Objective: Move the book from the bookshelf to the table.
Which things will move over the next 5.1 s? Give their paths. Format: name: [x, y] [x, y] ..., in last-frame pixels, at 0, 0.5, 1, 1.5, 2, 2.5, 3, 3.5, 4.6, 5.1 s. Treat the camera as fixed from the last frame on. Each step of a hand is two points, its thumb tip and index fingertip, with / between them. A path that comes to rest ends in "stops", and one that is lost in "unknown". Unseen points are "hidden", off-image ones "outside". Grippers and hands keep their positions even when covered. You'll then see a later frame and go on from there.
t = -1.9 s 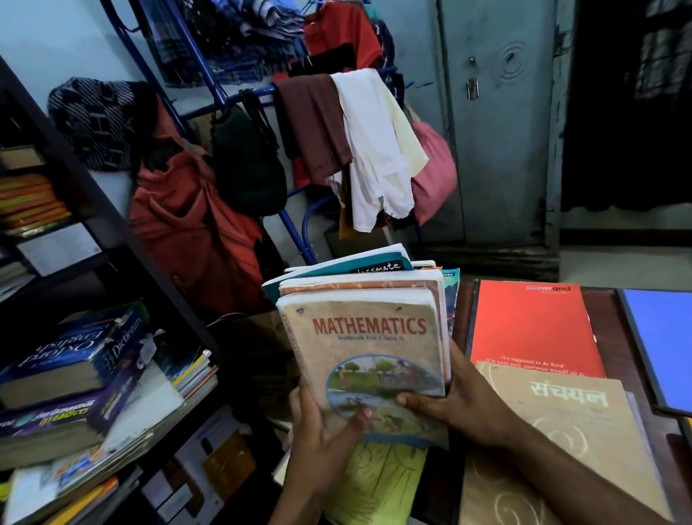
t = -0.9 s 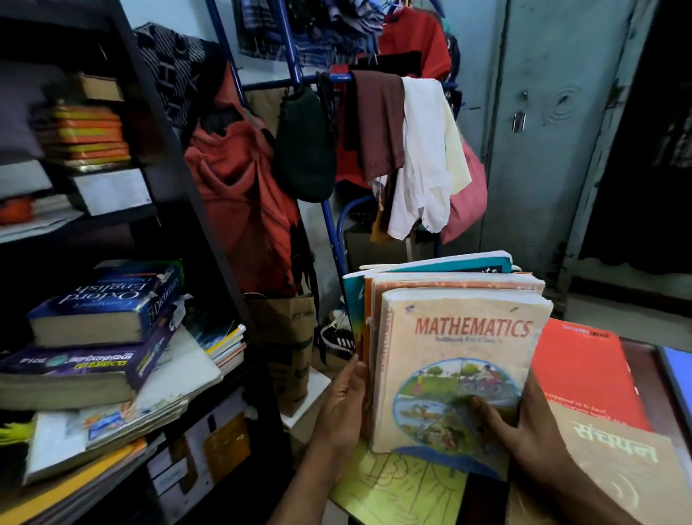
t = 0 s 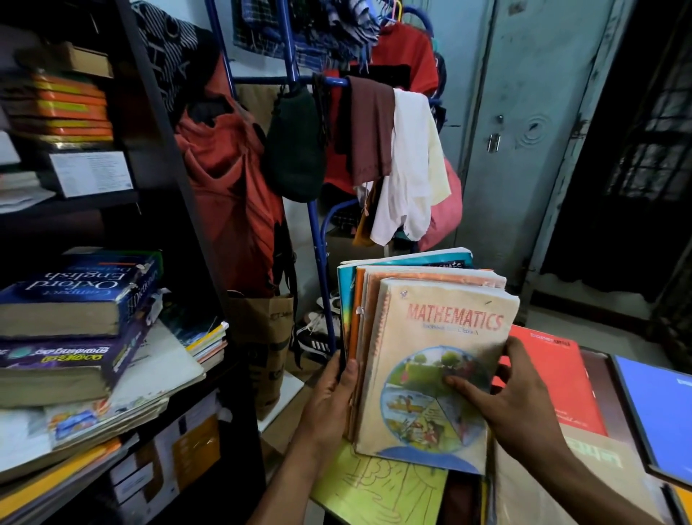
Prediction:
Mathematics textbook bundle: [432, 373] [428, 372] [413, 378] [416, 403] [438, 382] [546, 356] [546, 371] [590, 380] stops
teal castle-cover notebooks: [378, 263] [344, 296] [321, 317] [318, 331] [333, 353] [365, 362] [377, 361] [462, 369] outside outside
left hand: [353, 361]/[341, 342] [353, 360]/[344, 340] [347, 355]/[318, 340] [331, 350]/[325, 347] [338, 359]/[313, 352] [343, 361]/[323, 357] [345, 364]/[332, 356] [401, 368]/[416, 371] [553, 514]/[525, 453] outside/[533, 468]
right hand: [446, 384]/[474, 349] [445, 376]/[472, 351] [424, 364]/[447, 337] [410, 371]/[421, 362] [440, 346]/[443, 333] [561, 334]/[566, 336] [551, 345]/[597, 340] outside/[618, 500] outside/[630, 502] [587, 427]/[596, 384]

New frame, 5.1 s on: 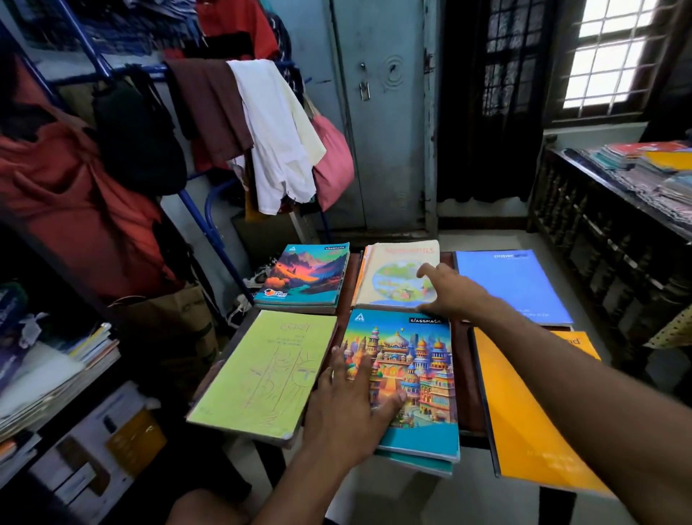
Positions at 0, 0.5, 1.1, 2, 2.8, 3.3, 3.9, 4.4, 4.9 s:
left hand: [401, 389]/[367, 347] [377, 359]/[345, 321] outside unknown
right hand: [416, 308]/[421, 276] [392, 299]/[391, 279] outside outside unknown

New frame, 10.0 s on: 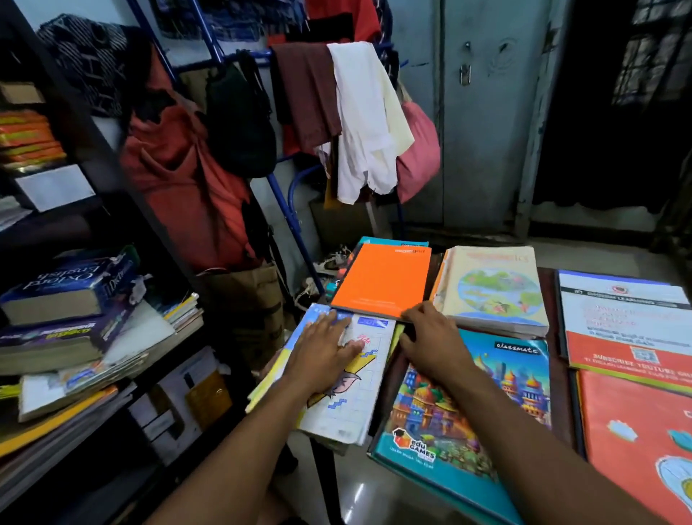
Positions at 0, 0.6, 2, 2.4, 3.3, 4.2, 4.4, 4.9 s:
left hand: [358, 342]/[345, 316] [263, 345]/[261, 328] outside outside outside outside outside outside
right hand: [403, 334]/[403, 317] [339, 355]/[335, 331] outside outside outside outside outside outside

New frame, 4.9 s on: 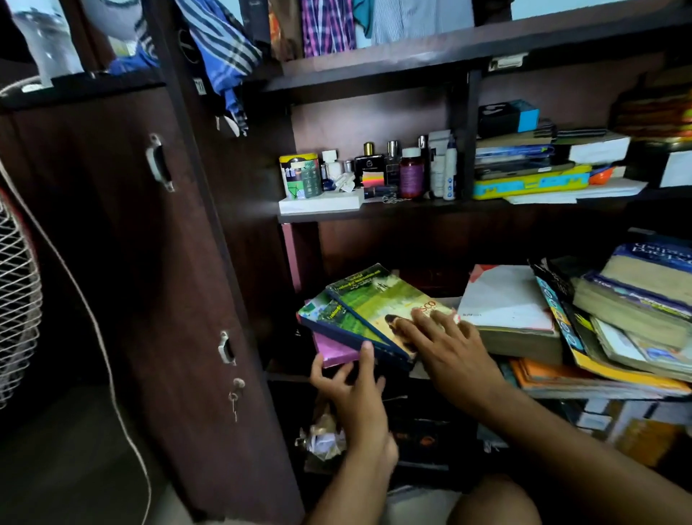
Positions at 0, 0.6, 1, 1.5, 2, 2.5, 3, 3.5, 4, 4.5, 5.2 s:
green Josco books: [387, 306] [388, 307] [361, 319] outside outside outside hidden hidden outside outside outside
purple KSFE diary: [337, 346] [329, 331] [287, 327] hidden hidden hidden outside stops
dark teal diary: [330, 325] [318, 298] [292, 279] outside outside outside hidden hidden hidden hidden hidden
left hand: [370, 347]/[327, 351] [384, 306]/[349, 335] [353, 328]/[318, 321] outside outside outside unknown
right hand: [421, 357]/[399, 312] [410, 377]/[390, 323] [435, 320]/[450, 296] outside outside outside unknown

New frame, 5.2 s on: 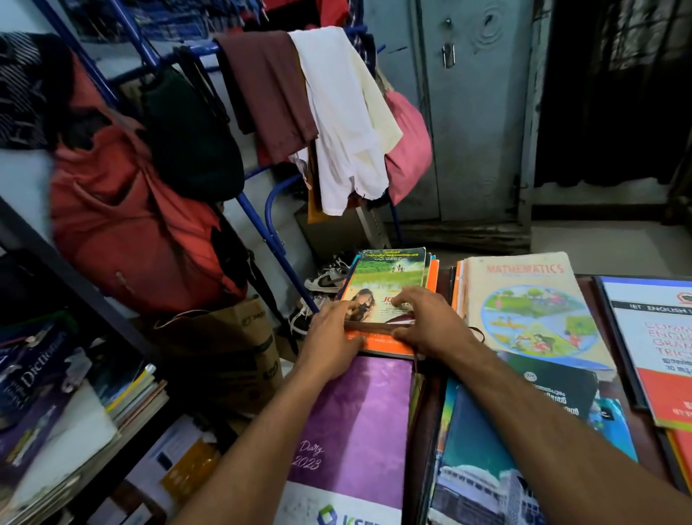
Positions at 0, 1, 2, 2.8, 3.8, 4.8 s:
left hand: [364, 336]/[357, 299] [325, 458]/[285, 402] unknown
right hand: [393, 333]/[394, 300] outside/[330, 426] unknown

